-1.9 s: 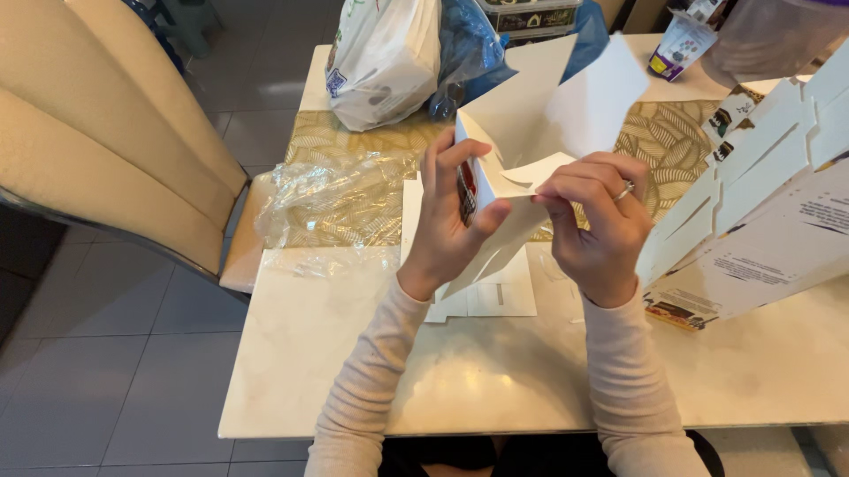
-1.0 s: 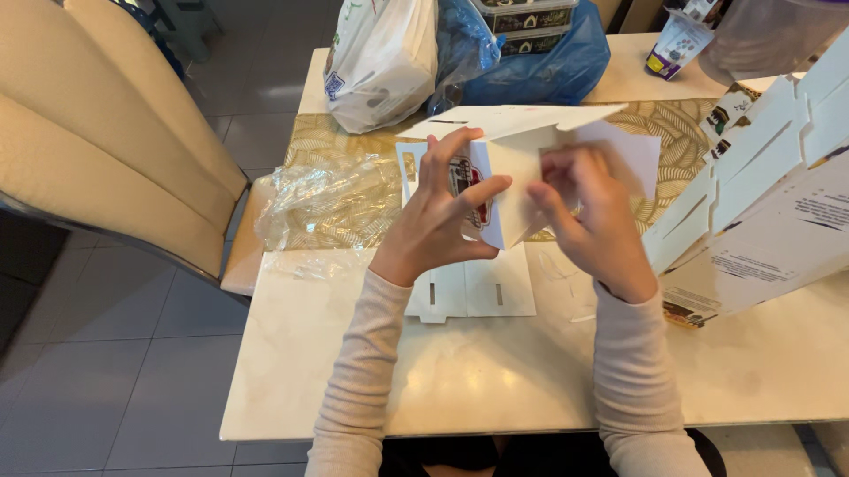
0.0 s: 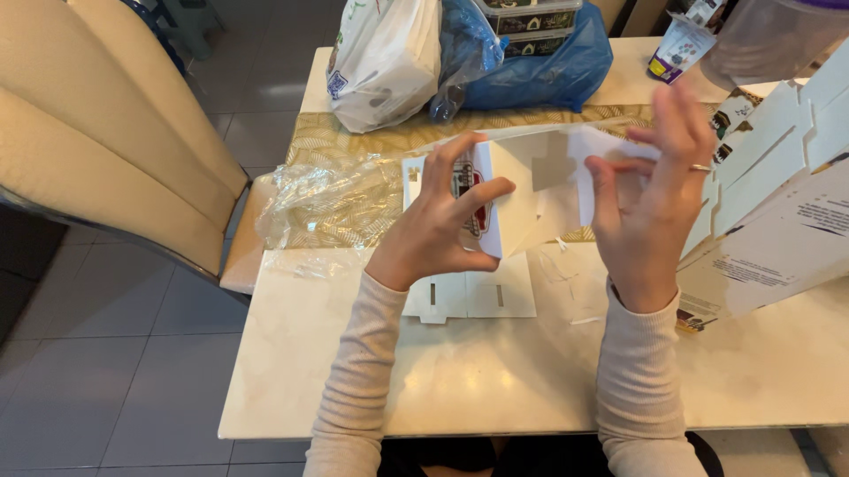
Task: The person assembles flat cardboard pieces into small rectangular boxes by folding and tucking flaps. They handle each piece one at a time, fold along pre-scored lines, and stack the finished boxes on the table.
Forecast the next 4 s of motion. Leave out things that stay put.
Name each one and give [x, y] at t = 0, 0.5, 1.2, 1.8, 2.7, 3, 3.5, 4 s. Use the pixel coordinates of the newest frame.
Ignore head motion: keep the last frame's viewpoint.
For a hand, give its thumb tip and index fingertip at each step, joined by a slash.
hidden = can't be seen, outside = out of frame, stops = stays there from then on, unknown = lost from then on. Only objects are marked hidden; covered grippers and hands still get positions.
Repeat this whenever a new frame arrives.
white printed cardboard box: [520, 186] [518, 198] [508, 209] [506, 179] [502, 243] [510, 224] [531, 225] [534, 225]
left hand: [496, 260]/[510, 187] [487, 269]/[496, 183] [473, 272]/[488, 187] [440, 172]/[437, 122] [446, 270]/[482, 147] [479, 293]/[477, 144] [522, 288]/[529, 184] [515, 287]/[516, 178]
right hand: [588, 164]/[618, 128] [578, 183]/[560, 163] [559, 220]/[551, 193] [544, 209]/[556, 178] [551, 251]/[555, 250] [572, 227]/[580, 213] [575, 225]/[569, 207] [569, 239]/[568, 224]

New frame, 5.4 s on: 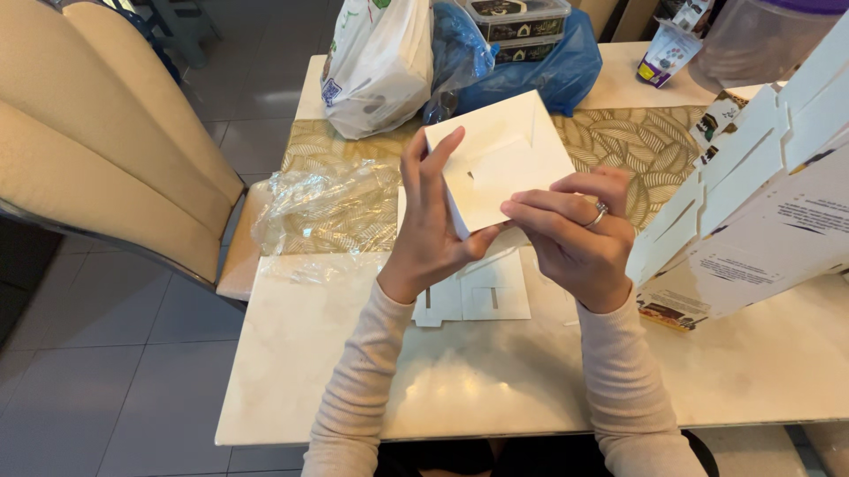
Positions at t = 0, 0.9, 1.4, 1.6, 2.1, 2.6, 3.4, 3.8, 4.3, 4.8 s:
white printed cardboard box: [497, 170] [506, 212] [511, 218] [510, 219] [515, 218] [508, 211] [509, 186] [508, 187] [501, 186] [508, 186]
left hand: [505, 232]/[451, 137] [498, 280]/[495, 177] [506, 293]/[522, 203] [509, 295]/[521, 204] [518, 297]/[528, 202] [515, 290]/[525, 195] [490, 270]/[470, 150] [492, 270]/[476, 157] [489, 268]/[480, 161] [494, 274]/[501, 178]
right hand: [509, 212]/[507, 207] [539, 198]/[539, 184] [533, 207]/[537, 195] [535, 205]/[540, 195] [541, 207]/[545, 194] [537, 202]/[543, 194] [661, 184]/[658, 179] [556, 190]/[570, 187] [546, 208]/[553, 205] [545, 210]/[559, 207]

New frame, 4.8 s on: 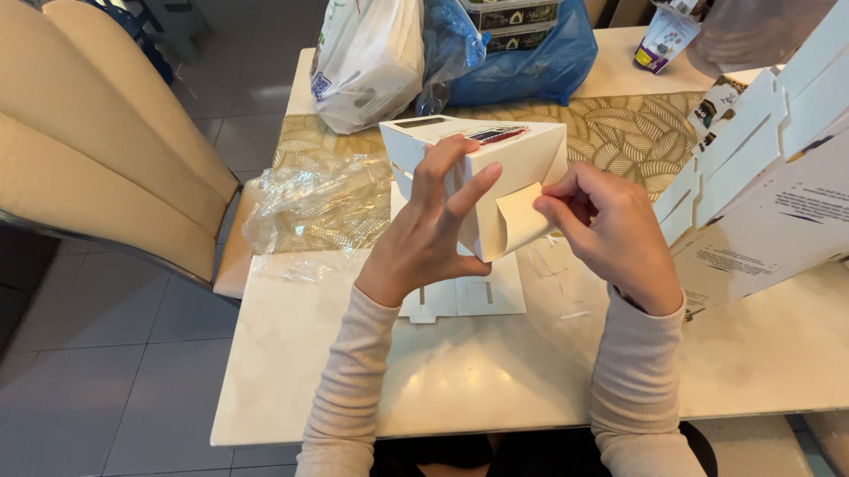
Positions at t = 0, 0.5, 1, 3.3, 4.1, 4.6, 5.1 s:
white printed cardboard box: [501, 179] [498, 170] [496, 158] outside outside outside outside
tall stack of nested white boxes: [753, 219] [753, 219] [753, 219] [753, 219] [807, 175] [791, 168] [807, 194]
left hand: [488, 268]/[493, 171] [491, 262]/[476, 159] [397, 148]/[394, 113] outside outside outside outside
right hand: [540, 202]/[553, 199] [523, 196]/[568, 158] [619, 164]/[602, 127] outside outside unknown

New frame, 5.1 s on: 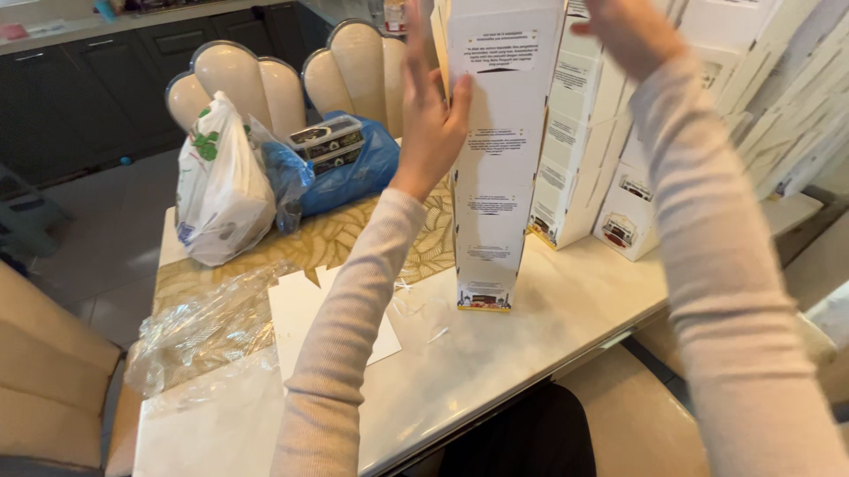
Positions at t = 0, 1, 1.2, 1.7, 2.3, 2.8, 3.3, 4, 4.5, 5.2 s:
tall stack of nested white boxes: [496, 179] [619, 139] [620, 133] [641, 122] [642, 122] [631, 116] [628, 131] [626, 137] [616, 139] [565, 217]
left hand: [464, 79]/[410, 28] [598, 149]/[578, 119] [599, 142]/[582, 115] [571, 63]/[544, 35] [627, 69]/[606, 29] [626, 74]/[614, 38] [671, 95]/[620, 34] [676, 109]/[641, 51] [655, 122]/[618, 60] [560, 187]/[548, 167]

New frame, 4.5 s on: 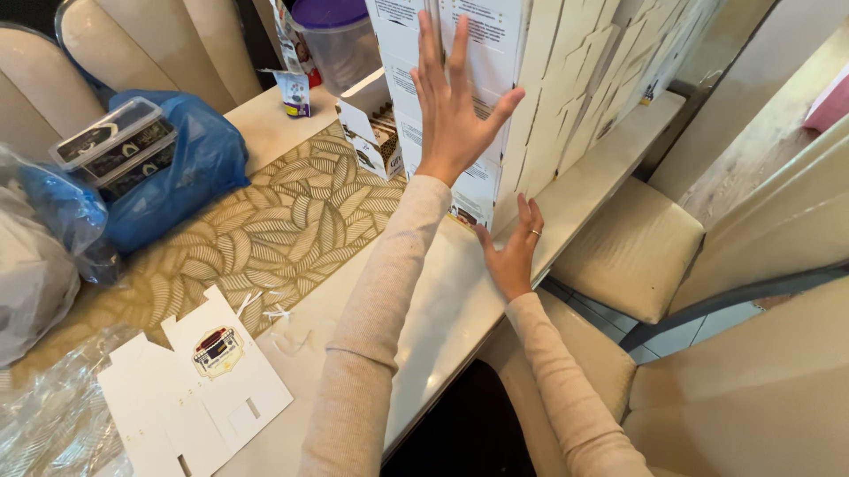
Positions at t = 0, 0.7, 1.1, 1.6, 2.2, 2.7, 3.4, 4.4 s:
white printed cardboard box: [192, 387] [192, 387] [192, 387] [223, 381] [189, 325] [177, 314] [191, 312] [196, 370]
tall stack of nested white boxes: [488, 113] [448, 221] stops
left hand: [523, 96]/[460, 24] [435, 196]/[415, 171] [305, 323]/[293, 310] [154, 427]/[124, 433] [143, 373]/[139, 358] [85, 355]/[101, 349] [40, 374]/[29, 352] [88, 371]/[36, 340]
right hand: [477, 229]/[523, 197] [439, 256]/[439, 244] [308, 323]/[304, 313] [228, 383]/[240, 342] [153, 341]/[160, 343] [150, 302]/[149, 291] [192, 250]/[163, 257] [96, 373]/[83, 321]

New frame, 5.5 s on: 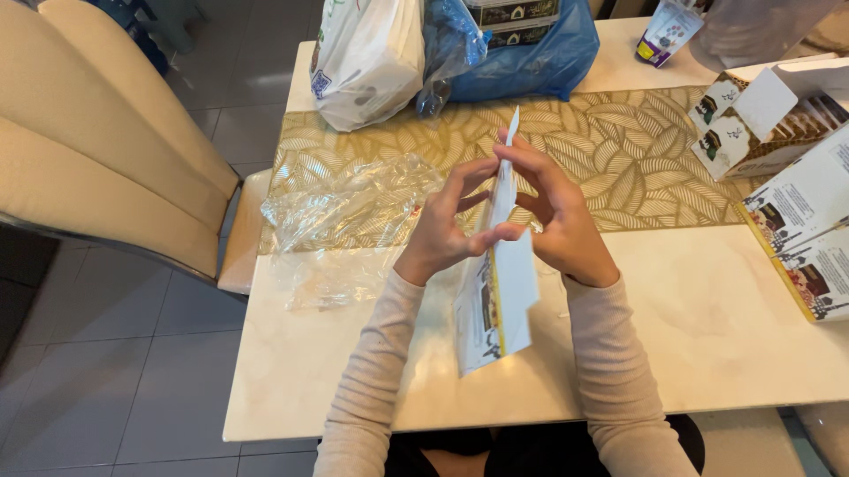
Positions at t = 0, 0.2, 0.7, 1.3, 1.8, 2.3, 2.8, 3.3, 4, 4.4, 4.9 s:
white printed cardboard box: [497, 258] [508, 257] [527, 253] [515, 260] [524, 233] [565, 218] [553, 171] [563, 166] [510, 161] [521, 154] [506, 159]
left hand: [510, 234]/[491, 161] [507, 233]/[489, 159] [519, 230]/[502, 154] [502, 264]/[492, 169] [451, 179]/[464, 179] [519, 253]/[496, 146] [509, 204]/[462, 145] [566, 270]/[454, 152] [507, 251]/[467, 143] [508, 241]/[464, 127] [473, 244]/[426, 126]
right hand: [498, 238]/[506, 143] [506, 236]/[508, 148] [526, 228]/[518, 163] [531, 247]/[520, 186] [583, 193]/[584, 144] [591, 162]/[647, 145] [586, 166]/[651, 152] [585, 192]/[645, 163] [543, 191]/[536, 166] [519, 193]/[526, 193] [547, 199]/[560, 181]

